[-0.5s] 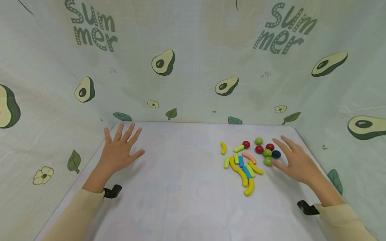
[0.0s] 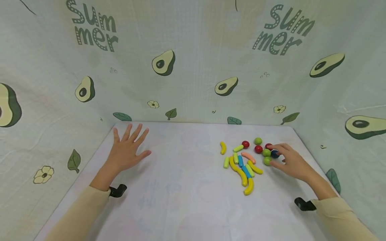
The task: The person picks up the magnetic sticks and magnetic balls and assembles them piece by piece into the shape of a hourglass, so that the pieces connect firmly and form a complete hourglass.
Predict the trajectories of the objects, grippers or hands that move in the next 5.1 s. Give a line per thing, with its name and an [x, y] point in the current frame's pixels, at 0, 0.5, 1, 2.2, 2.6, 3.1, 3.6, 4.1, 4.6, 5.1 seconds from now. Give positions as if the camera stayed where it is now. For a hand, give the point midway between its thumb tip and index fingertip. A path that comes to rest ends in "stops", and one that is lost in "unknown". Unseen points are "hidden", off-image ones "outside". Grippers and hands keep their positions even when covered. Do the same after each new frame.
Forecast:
yellow curved magnetic stick: [224, 148] [224, 148] [224, 148] [224, 148] [224, 148] [223, 149] [220, 148] [209, 149] [193, 152] [186, 154]
left hand: [148, 142] [162, 143] [185, 144] [218, 144] [225, 150] [224, 152] [222, 151] [210, 150] [195, 154] [188, 156]

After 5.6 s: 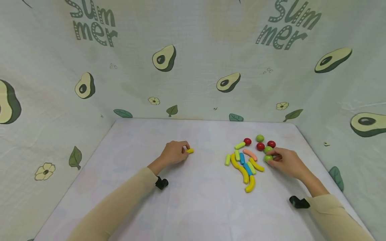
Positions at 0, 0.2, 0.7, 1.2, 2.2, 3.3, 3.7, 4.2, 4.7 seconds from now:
green magnetic ball: [268, 159] [262, 154] [225, 146] [208, 148] [197, 148] stops
right hand: [270, 160] [264, 157] [227, 148] [208, 149] [197, 149] [198, 148] [200, 148] [230, 146] [253, 153]

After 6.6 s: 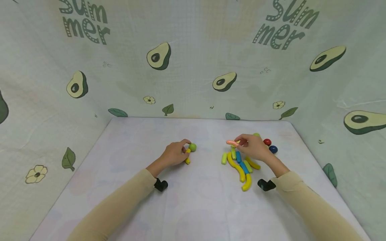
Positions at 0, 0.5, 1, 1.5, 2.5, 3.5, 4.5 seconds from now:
yellow curved magnetic stick: [187, 157] [187, 157] [187, 157] [187, 157] [188, 161] [189, 167] [189, 167]
green magnetic ball: [192, 147] [193, 148] [192, 148] [192, 148] [191, 150] [188, 156] [189, 157]
pink curved magnetic stick: [234, 143] [224, 142] [212, 145] [206, 146] [201, 146] [196, 147] [195, 148]
right hand: [238, 146] [227, 144] [214, 147] [208, 147] [204, 147] [201, 148] [209, 147]

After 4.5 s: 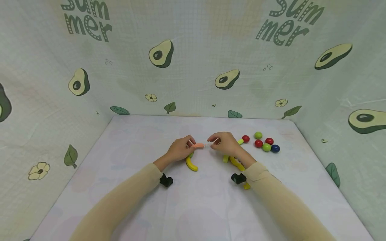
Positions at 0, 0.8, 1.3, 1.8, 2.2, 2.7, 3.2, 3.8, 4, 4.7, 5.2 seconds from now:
yellow curved magnetic stick: [191, 165] [190, 165] [190, 165] [190, 165] [190, 164] [190, 165] [190, 165] [191, 165] [190, 165] [198, 168] [204, 169]
green magnetic ball: [191, 155] [190, 154] [190, 155] [189, 155] [189, 154] [189, 155] [189, 155] [190, 155] [190, 155] [190, 158] [193, 162]
red magnetic ball: [245, 139] [246, 139] [246, 140] [247, 139] [238, 136] [223, 139] [214, 142] [207, 145] [205, 145] [203, 145] [202, 145]
right hand: [211, 145] [244, 142] [243, 144] [244, 141] [235, 139] [222, 141] [213, 145] [206, 147] [204, 147] stops

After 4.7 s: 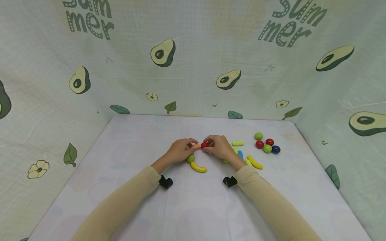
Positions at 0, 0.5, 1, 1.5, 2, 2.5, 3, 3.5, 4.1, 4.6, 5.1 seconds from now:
yellow curved magnetic stick: [255, 163] [255, 163] [255, 163] [255, 163] [255, 163] [254, 162] [255, 159] [254, 154] [222, 145] [215, 144] [213, 145]
right hand: [204, 147] [203, 147] [208, 147] [240, 151] [254, 162] [254, 163] [257, 160] [256, 156] [224, 146] [217, 144] [215, 145]

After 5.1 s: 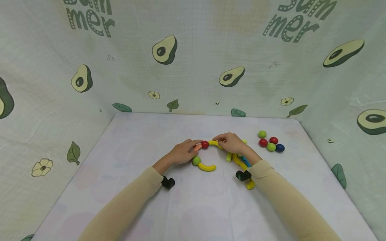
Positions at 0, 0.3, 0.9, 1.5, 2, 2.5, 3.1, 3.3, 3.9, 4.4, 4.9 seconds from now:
green magnetic ball: [196, 161] [196, 161] [199, 164] [201, 169] [201, 171] stops
pink curved magnetic stick: [197, 149] [198, 149] [195, 153] [194, 161] [191, 163] stops
red magnetic ball: [204, 145] [205, 144] [201, 145] [197, 150] [194, 151] [194, 155] stops
yellow curved magnetic stick: [216, 143] [216, 143] [212, 142] [207, 144] [203, 145] stops
green magnetic ball: [262, 135] [262, 135] [262, 135] [262, 135] [262, 135] [262, 135] [262, 135] [262, 135] [262, 135] [261, 134] [250, 131]
right hand: [218, 143] [218, 145] [215, 144] [210, 145] [208, 146] [206, 147] [226, 142] [240, 137] [263, 132] [263, 134] [251, 132]

